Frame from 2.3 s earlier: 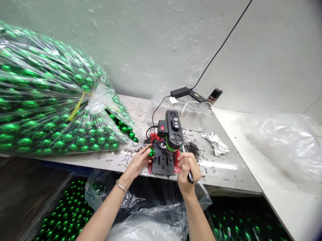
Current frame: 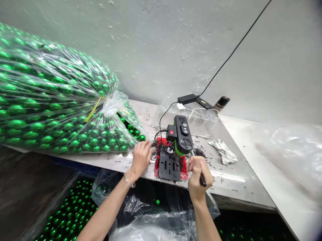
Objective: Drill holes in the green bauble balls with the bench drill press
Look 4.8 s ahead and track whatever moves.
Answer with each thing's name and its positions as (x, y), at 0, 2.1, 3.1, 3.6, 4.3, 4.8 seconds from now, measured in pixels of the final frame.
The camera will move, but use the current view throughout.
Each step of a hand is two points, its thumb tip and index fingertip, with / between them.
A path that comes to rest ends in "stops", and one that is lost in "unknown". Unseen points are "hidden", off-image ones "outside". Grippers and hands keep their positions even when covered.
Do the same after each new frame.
black drill press lever: (200, 175) (201, 169) stops
left hand: (154, 150)/(154, 146) (141, 154)/(144, 152) (137, 154)/(138, 152) (125, 149)/(136, 140) (113, 152)/(121, 150) (117, 153)/(128, 148)
right hand: (195, 162)/(190, 172) (150, 159)/(144, 152) unknown

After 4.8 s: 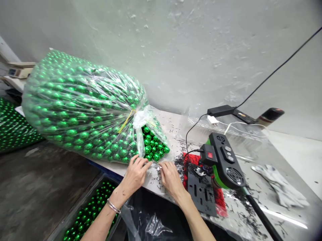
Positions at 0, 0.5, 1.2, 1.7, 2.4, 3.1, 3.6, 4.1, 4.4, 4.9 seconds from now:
green bauble ball: hidden hidden (163, 156) (163, 163) (177, 173) (200, 188) (203, 189) (203, 188) (203, 189) hidden
black drill press lever: (262, 216) (262, 216) (262, 216) (262, 216) (262, 216) (262, 216) (262, 233) (237, 227) (240, 228) (262, 229)
left hand: (144, 167)/(154, 163) (162, 155)/(162, 154) (165, 161)/(164, 151) (164, 168)/(163, 158) (176, 172)/(176, 172) (203, 192)/(200, 182) (208, 195)/(203, 184) (208, 196)/(204, 184) (207, 195)/(204, 184) (197, 234)/(198, 216)
right hand: (163, 169)/(157, 163) (166, 172)/(161, 169) (173, 166)/(170, 160) (167, 169)/(165, 161) (188, 211)/(180, 206) outside (245, 216)/(235, 213) (232, 218)/(222, 218) (238, 217)/(228, 220) (253, 210)/(245, 225)

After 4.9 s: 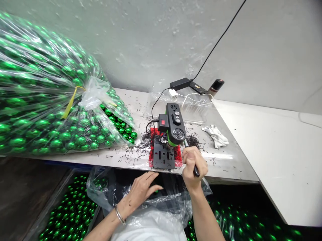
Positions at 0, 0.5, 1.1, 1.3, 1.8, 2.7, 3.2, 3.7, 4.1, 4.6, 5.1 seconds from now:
green bauble ball: hidden hidden (132, 132) (144, 144) (164, 152) (165, 152) (166, 153) (157, 192) hidden hidden hidden
green bauble ball: hidden hidden hidden hidden hidden hidden hidden hidden hidden (154, 149) (164, 152)
black drill press lever: (193, 164) (193, 164) (192, 165) (191, 166) (191, 166) (184, 169) (185, 170) (192, 164) (192, 165) stops
left hand: (160, 185)/(161, 173) (137, 135)/(139, 131) (132, 129)/(133, 129) (144, 142)/(144, 138) (165, 155)/(164, 148) (168, 156)/(165, 149) (168, 155)/(166, 149) (159, 183)/(157, 167) (133, 137)/(136, 136) (156, 149)/(155, 143) (165, 156)/(164, 148)
right hand: (189, 154)/(184, 166) (188, 155)/(184, 166) (187, 156)/(183, 166) (187, 156)/(183, 167) (186, 157)/(182, 167) (182, 167)/(176, 169) (183, 163)/(177, 168) (188, 156)/(184, 166) stops

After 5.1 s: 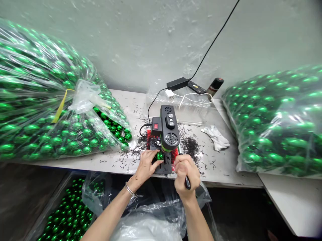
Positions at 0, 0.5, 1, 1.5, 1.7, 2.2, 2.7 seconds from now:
green bauble ball: (160, 156) (161, 157) (162, 157) (159, 156) (156, 181) hidden hidden
black drill press lever: (185, 175) (185, 176) (173, 174) (188, 171) stops
left hand: (161, 160)/(160, 151) (164, 160)/(163, 153) (164, 161)/(163, 154) (162, 162)/(160, 153) (157, 187)/(158, 172) (131, 138)/(131, 137) (130, 140)/(129, 134)
right hand: (180, 164)/(175, 174) (179, 166)/(175, 175) (174, 172)/(168, 173) (185, 160)/(180, 175) (183, 162)/(179, 175) (182, 162)/(178, 175) (175, 162)/(182, 158)

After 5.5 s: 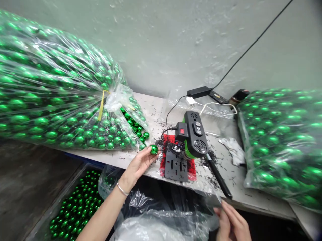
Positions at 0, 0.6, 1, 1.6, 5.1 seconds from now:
green bauble ball: (154, 149) (175, 160) (178, 162) (178, 162) hidden
black drill press lever: (219, 178) (213, 175) (211, 176) (215, 177) hidden
steel thermos with black cap: (238, 98) (238, 98) (238, 98) (238, 98) (160, 87)
left hand: (152, 148)/(155, 147) (176, 163)/(175, 156) (180, 166)/(179, 158) (180, 167)/(178, 158) unknown
right hand: (222, 212)/(224, 206) (213, 195)/(214, 187) (212, 197)/(213, 188) (204, 183)/(225, 178) (156, 82)/(169, 74)

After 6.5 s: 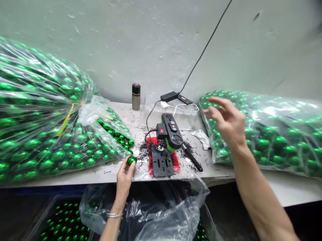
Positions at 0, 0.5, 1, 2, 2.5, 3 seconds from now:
green bauble ball: (132, 160) (153, 159) (162, 160) (164, 160) stops
black drill press lever: (193, 159) (193, 159) (193, 159) (193, 159) (184, 171) (184, 171)
left hand: (135, 161)/(132, 155) (153, 159)/(151, 156) (164, 162)/(161, 156) (166, 162)/(163, 156) stops
right hand: (208, 109)/(208, 99) (187, 192)/(181, 190) (182, 198)/(176, 197) (186, 172)/(198, 157) (181, 168)/(177, 172) (182, 167)/(178, 172)

